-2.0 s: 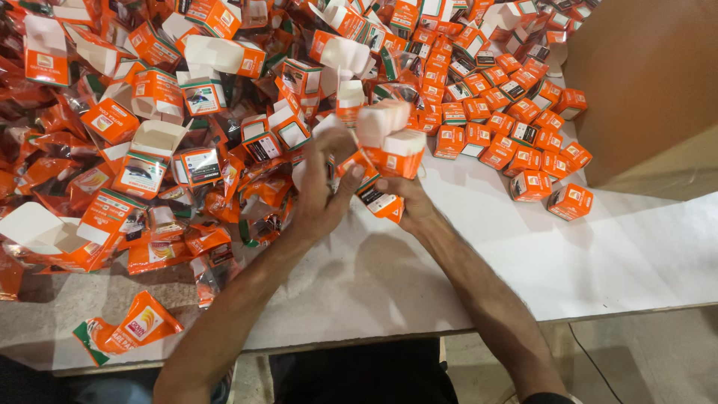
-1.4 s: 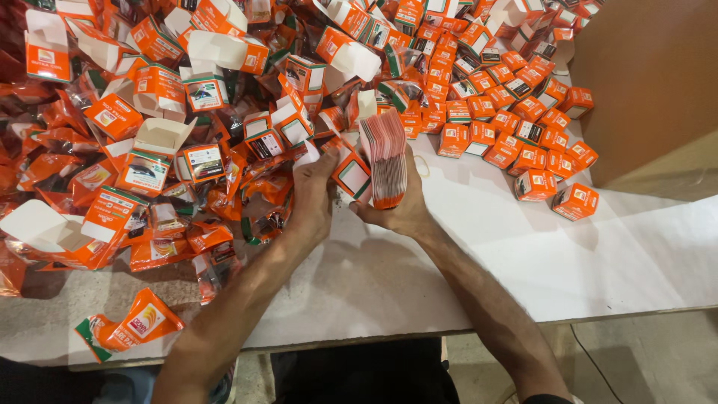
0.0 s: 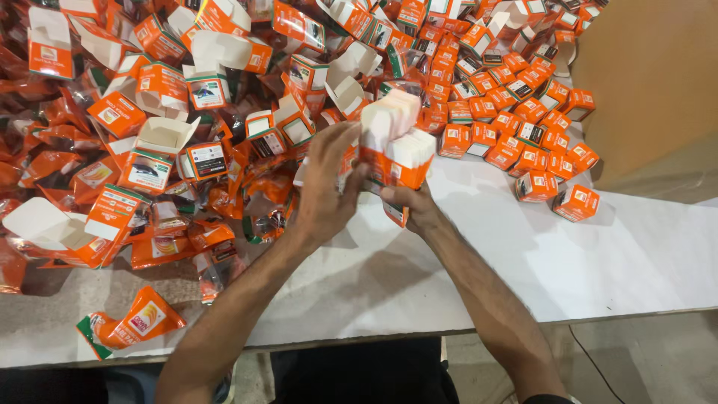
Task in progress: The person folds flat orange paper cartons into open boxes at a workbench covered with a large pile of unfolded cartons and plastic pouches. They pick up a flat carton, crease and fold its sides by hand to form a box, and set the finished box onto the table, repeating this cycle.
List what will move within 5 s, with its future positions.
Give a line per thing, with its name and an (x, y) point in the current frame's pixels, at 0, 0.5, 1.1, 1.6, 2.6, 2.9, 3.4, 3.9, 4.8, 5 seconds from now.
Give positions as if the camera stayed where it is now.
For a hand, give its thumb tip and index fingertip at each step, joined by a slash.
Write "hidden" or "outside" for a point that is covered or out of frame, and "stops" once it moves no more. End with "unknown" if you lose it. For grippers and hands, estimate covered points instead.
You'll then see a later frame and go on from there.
orange paper carton: hidden (376, 187) (361, 167) (363, 174) (381, 184) (364, 163) hidden hidden hidden hidden
left hand: (364, 166)/(356, 125) (359, 170)/(357, 139) (354, 147)/(349, 173) (354, 157)/(348, 137) (365, 164)/(371, 154) (362, 174)/(345, 169) (359, 167)/(354, 157) (359, 168)/(343, 139) (351, 162)/(351, 157) (353, 160)/(356, 157)
right hand: (386, 197)/(372, 154) (382, 184)/(368, 150) (355, 199)/(382, 143) (360, 203)/(371, 164) (383, 179)/(381, 150) (370, 192)/(374, 175) (378, 199)/(355, 163) (376, 186)/(372, 147) (378, 192)/(364, 153) (379, 185)/(367, 155)

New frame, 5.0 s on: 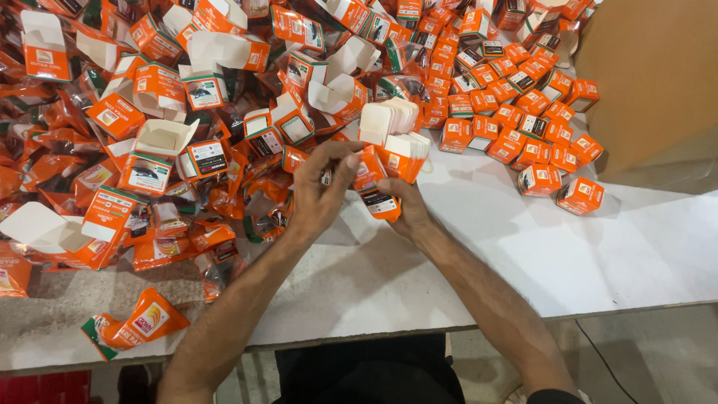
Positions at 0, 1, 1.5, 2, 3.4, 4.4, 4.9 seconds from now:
orange paper carton: (374, 180) (156, 41) (156, 41) (156, 41) (156, 41) (156, 41) hidden
orange paper carton: hidden (380, 172) (356, 162) (373, 182) hidden hidden hidden
left hand: (353, 157)/(356, 154) (350, 162)/(346, 153) (342, 146)/(354, 162) (354, 162)/(360, 151) (354, 159)/(346, 161) (356, 164)/(360, 149) (360, 174)/(359, 171)
right hand: (381, 181)/(368, 152) (393, 171)/(363, 148) (357, 198)/(372, 141) (376, 186)/(363, 151) (397, 170)/(366, 149) (380, 180)/(365, 155) (386, 168)/(374, 151)

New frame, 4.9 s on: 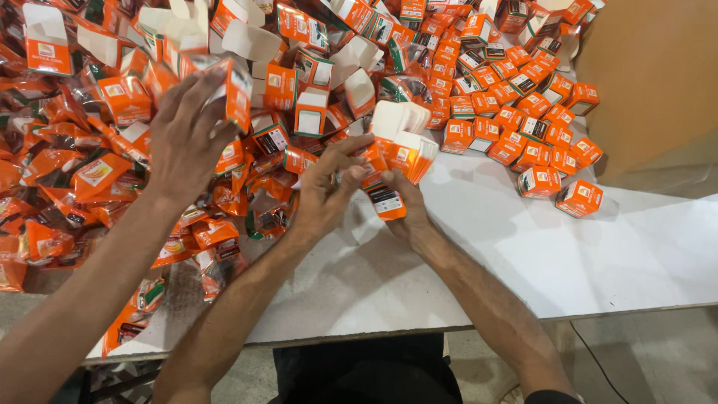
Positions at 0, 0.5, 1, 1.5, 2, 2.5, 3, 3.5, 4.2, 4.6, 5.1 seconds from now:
stack of flat orange cartons: (405, 146) (405, 143) (400, 146) (396, 147) (390, 150) (393, 149) (396, 148) (386, 158) (395, 158) (402, 151) (404, 149)
orange paper carton: hidden hidden (382, 172) (361, 182) (358, 176) (367, 185) (361, 165) hidden hidden hidden hidden
orange paper carton: hidden hidden hidden hidden hidden hidden hidden (374, 183) (358, 167) (365, 176) (376, 182)
left hand: (361, 173)/(360, 171) (346, 150)/(341, 121) (353, 162)/(348, 160) (356, 164)/(337, 152) (349, 155)/(353, 144) (347, 159)/(348, 156) (361, 167)/(342, 171) (364, 170)/(360, 161) (347, 148)/(348, 180) (348, 153)/(355, 143) (357, 172)/(356, 172)
right hand: (387, 168)/(374, 151) (382, 177)/(381, 139) (391, 174)/(366, 148) (370, 189)/(371, 148) (361, 197)/(366, 149) (373, 186)/(367, 152) (361, 190)/(367, 157) (377, 192)/(358, 163) (356, 200)/(372, 159) (371, 196)/(373, 150) (380, 181)/(376, 152)

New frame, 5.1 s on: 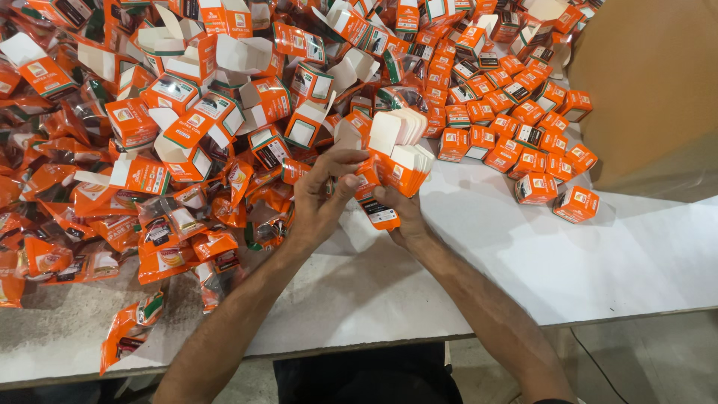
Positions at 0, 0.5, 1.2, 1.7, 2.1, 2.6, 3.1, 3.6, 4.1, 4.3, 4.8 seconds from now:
stack of flat orange cartons: (402, 157) (391, 155) (391, 154) (391, 155) (383, 162) (396, 156) (396, 155) (405, 150) (386, 158) (394, 151) (395, 163)
orange paper carton: hidden hidden (375, 183) (365, 189) (353, 177) (374, 188) (372, 187) (305, 115) (178, 87) stops
orange paper carton: hidden hidden hidden hidden hidden hidden hidden hidden (379, 190) (374, 188) (358, 178)
left hand: (355, 181)/(354, 181) (312, 152)/(296, 118) (358, 177)/(344, 170) (358, 166)/(337, 152) (344, 150)/(344, 181) (356, 171)/(357, 164) (348, 167)/(352, 168) (303, 130)/(284, 128) (357, 178)/(352, 173) (355, 171)/(351, 149) (344, 163)/(334, 146)
right hand: (378, 190)/(374, 161) (372, 192)/(362, 158) (391, 185)/(351, 165) (372, 188)/(359, 165) (352, 207)/(363, 155) (378, 186)/(368, 161) (382, 179)/(367, 161) (381, 189)/(379, 148) (377, 186)/(355, 163) (379, 177)/(363, 155) (353, 204)/(369, 152)

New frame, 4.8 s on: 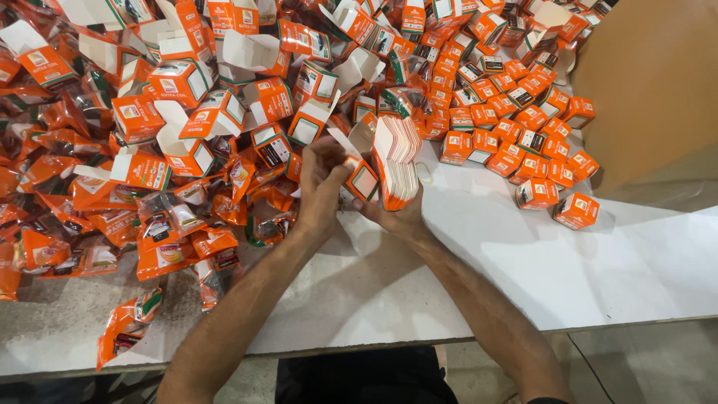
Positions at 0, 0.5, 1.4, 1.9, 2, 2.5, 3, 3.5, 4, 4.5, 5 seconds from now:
stack of flat orange cartons: (397, 164) (396, 153) (389, 157) (394, 153) (403, 150) (402, 156) (407, 155) (392, 153) (392, 152) (396, 162) (403, 154)
orange paper carton: hidden hidden (380, 186) (370, 191) (367, 177) (360, 181) (375, 188) hidden hidden hidden hidden
orange paper carton: hidden hidden hidden hidden hidden hidden hidden (374, 184) (372, 195) (359, 176) (372, 186)
left hand: (346, 162)/(336, 145) (349, 160)/(351, 155) (368, 176)/(359, 171) (350, 171)/(349, 138) (355, 165)/(332, 136) (341, 150)/(353, 143) (359, 171)/(358, 167) (357, 165)/(356, 130) (355, 171)/(352, 141) (346, 165)/(336, 141) (350, 160)/(358, 157)
right hand: (353, 203)/(371, 152) (378, 178)/(368, 155) (376, 185)/(355, 164) (373, 186)/(368, 151) (375, 185)/(377, 147) (370, 189)/(382, 147) (383, 175)/(384, 149) (377, 182)/(371, 150) (375, 185)/(370, 153) (353, 202)/(371, 154) (379, 179)/(375, 154)

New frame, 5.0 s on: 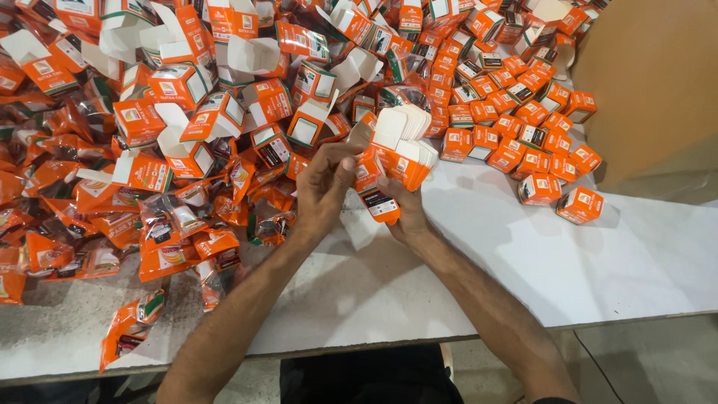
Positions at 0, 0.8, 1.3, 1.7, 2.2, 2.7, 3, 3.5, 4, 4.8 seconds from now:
stack of flat orange cartons: (404, 153) (386, 163) (393, 153) (392, 159) (398, 151) (405, 149) (396, 151) (408, 152) (392, 155) (395, 150)
orange paper carton: hidden (377, 190) (371, 198) (362, 177) (371, 188) (380, 190) (375, 194) (371, 169) hidden hidden
left hand: (351, 160)/(359, 157) (361, 176)/(364, 158) (360, 171)/(356, 142) (348, 157)/(350, 155) (354, 164)/(353, 160) (361, 170)/(360, 163) (354, 169)/(353, 163) (366, 171)/(355, 167) (367, 177)/(370, 156) (351, 161)/(347, 158)
right hand: (380, 178)/(375, 154) (371, 197)/(356, 173) (368, 186)/(368, 155) (353, 200)/(374, 150) (374, 185)/(372, 155) (381, 178)/(378, 151) (373, 183)/(372, 154) (365, 188)/(390, 147) (380, 179)/(368, 156) (394, 164)/(366, 152)

